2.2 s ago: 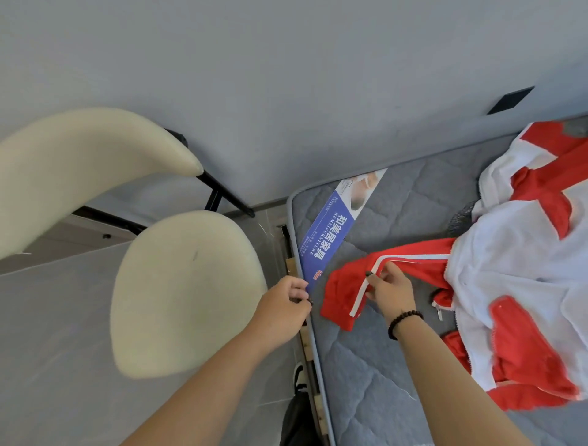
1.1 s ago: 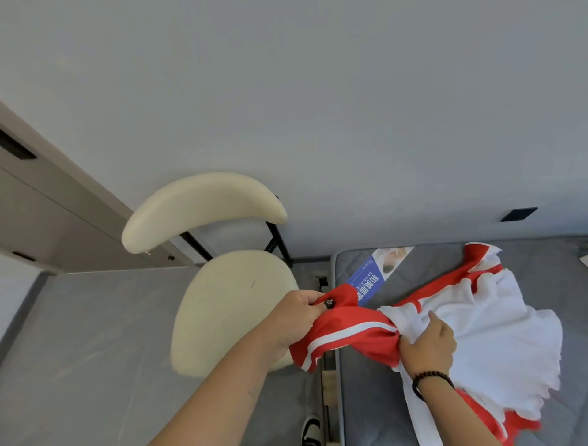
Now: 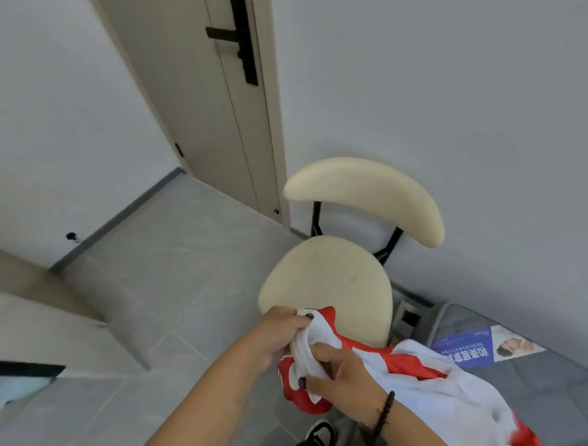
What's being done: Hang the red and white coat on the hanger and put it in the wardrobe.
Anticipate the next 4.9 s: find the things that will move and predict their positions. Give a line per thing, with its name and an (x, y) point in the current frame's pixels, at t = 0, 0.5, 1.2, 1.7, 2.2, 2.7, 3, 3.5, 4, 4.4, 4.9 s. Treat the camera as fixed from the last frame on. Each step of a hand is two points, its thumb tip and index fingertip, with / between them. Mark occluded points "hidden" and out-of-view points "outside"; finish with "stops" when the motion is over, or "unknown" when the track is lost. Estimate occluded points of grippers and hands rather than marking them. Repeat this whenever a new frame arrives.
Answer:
red and white coat: (413, 386) outside hidden hidden outside outside hidden hidden hidden hidden outside
left hand: (311, 318)/(315, 325) (25, 422)/(41, 429) unknown
right hand: (303, 381)/(304, 379) (95, 432)/(96, 386) outside unknown

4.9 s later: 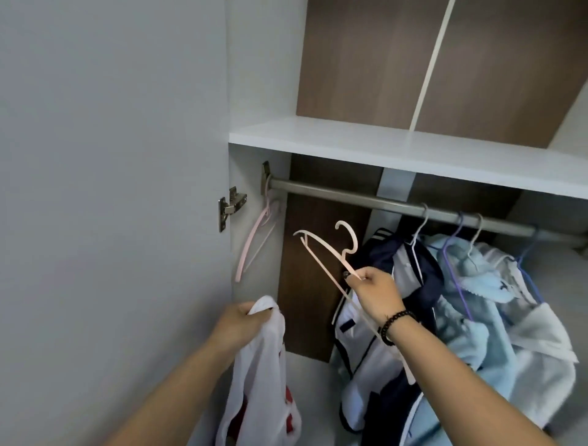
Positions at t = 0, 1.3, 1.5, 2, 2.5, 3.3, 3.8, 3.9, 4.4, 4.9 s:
red and white coat: (260, 382) (295, 435) outside outside outside outside outside outside outside outside
peach plastic hanger: (347, 280) (466, 414) (428, 393) (419, 376) (436, 348) (333, 334) (330, 362) (336, 367) (373, 356) (366, 320)
left hand: (270, 308)/(269, 310) (308, 293)/(307, 292) (345, 320)/(345, 326) (395, 336)/(398, 329) (405, 320)/(396, 316) (305, 331)/(287, 311) (297, 354)/(283, 346) (299, 360)/(293, 352) (335, 385)/(336, 376) (345, 336)/(334, 328)
right hand: (347, 275)/(349, 285) (526, 411)/(499, 396) (479, 401)/(451, 389) (447, 383)/(444, 406) outside/(540, 443) (427, 401)/(432, 406) (448, 379)/(443, 385) (452, 377)/(444, 376) (433, 360)/(434, 349) (452, 360)/(455, 323)

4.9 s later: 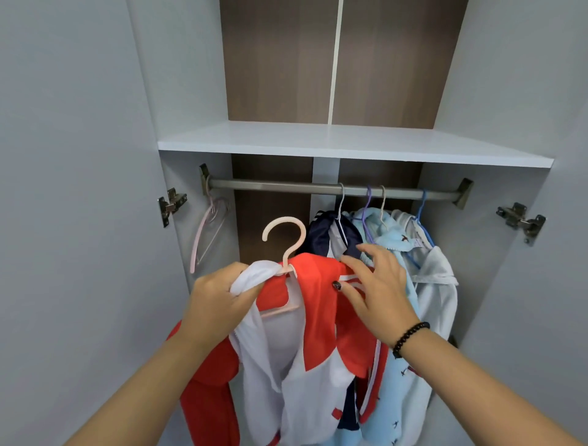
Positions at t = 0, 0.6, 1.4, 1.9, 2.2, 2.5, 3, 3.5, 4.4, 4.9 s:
red and white coat: (289, 354) (272, 353) (297, 282) (318, 253) (316, 249) (315, 257) (315, 274) (300, 284) (291, 301) (304, 326)
peach plastic hanger: (287, 271) (284, 273) (311, 221) (318, 194) (318, 197) (317, 198) stops
left hand: (261, 277)/(255, 275) (252, 289)/(249, 278) (274, 280)/(270, 278) (277, 256)/(280, 258) (271, 247)/(277, 251) (291, 271)/(276, 266) (258, 302)/(262, 300) (227, 307)/(232, 309) (205, 363)/(208, 371) (227, 444)/outside
right hand: (341, 282)/(342, 257) (309, 298)/(321, 314) (320, 244)/(333, 256) (324, 209)/(326, 219) (322, 215)/(324, 224) (324, 219)/(329, 228) (312, 265)/(300, 253) (310, 270)/(312, 275) (295, 350)/(286, 335) (313, 392)/(296, 393)

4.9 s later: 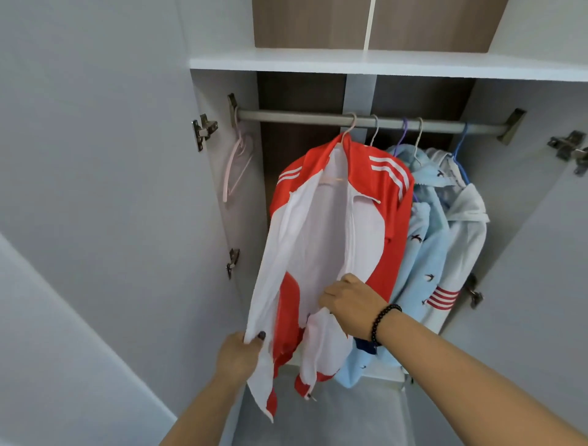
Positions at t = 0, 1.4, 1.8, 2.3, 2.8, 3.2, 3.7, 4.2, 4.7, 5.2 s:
red and white coat: (331, 248) (282, 295) (281, 300) (302, 293) (308, 287) (286, 314) (275, 328) (276, 319) (279, 315) (278, 312)
left hand: (261, 336)/(261, 342) (227, 417)/(243, 391) (221, 423)/(234, 400) (220, 439)/outside outside/(230, 442) outside outside outside/(251, 428) outside/(246, 428) outside/(242, 424)
right hand: (337, 302)/(321, 303) (257, 411)/(251, 373) (234, 425)/(237, 438) outside outside outside outside outside outside outside

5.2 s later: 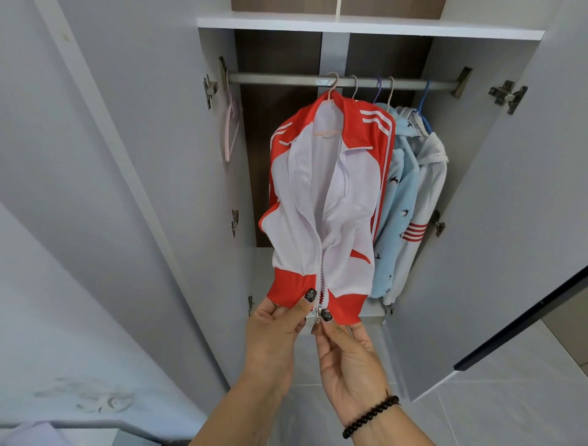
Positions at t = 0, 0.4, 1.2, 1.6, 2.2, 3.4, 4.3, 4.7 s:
red and white coat: (326, 202) (327, 201) (322, 196) (319, 197) (339, 184) (326, 164) stops
left hand: (317, 299)/(308, 282) (324, 302)/(310, 282) (299, 309)/(290, 296) (289, 306)/(277, 295) (303, 281)/(284, 269) (297, 214)/(296, 214) (300, 184)/(296, 184) (289, 205)/(284, 206)
right hand: (322, 322)/(326, 299) (326, 308)/(331, 293) (309, 309)/(316, 314) (314, 262)/(318, 262) (330, 235)/(341, 234) (317, 185)/(319, 182) (306, 173)/(308, 167) (314, 149)/(314, 144)

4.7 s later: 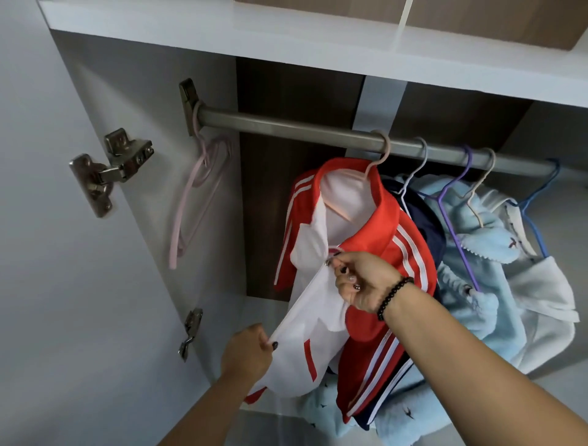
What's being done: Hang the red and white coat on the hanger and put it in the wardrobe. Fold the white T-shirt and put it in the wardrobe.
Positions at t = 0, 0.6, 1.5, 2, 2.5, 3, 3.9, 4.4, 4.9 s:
red and white coat: (345, 280) (342, 283) (379, 270) (421, 288) (458, 298) (467, 298) outside hidden hidden
peach plastic hanger: (370, 170) (370, 170) (383, 152) (451, 165) (515, 173) (553, 178) hidden hidden hidden
navy and white jacket: (424, 239) (424, 239) (409, 270) (443, 286) (482, 311) (486, 359) outside hidden hidden
light blue bird-print pajamas: (478, 299) (478, 299) (444, 289) (483, 302) (535, 324) (541, 325) hidden hidden hidden
white cardigan with red stripes: (542, 303) (542, 303) (542, 303) (522, 281) (558, 292) outside hidden hidden hidden
left hand: (278, 337)/(268, 342) (277, 333)/(273, 333) (386, 218)/(364, 167) (431, 228)/(429, 176) (487, 239)/(485, 185) (456, 243)/(445, 210) outside unknown
right hand: (332, 264)/(334, 262) (325, 258)/(314, 277) (453, 235)/(497, 203) (474, 228)/(479, 230) (512, 241)/(516, 241) (484, 227)/(485, 200) outside unknown

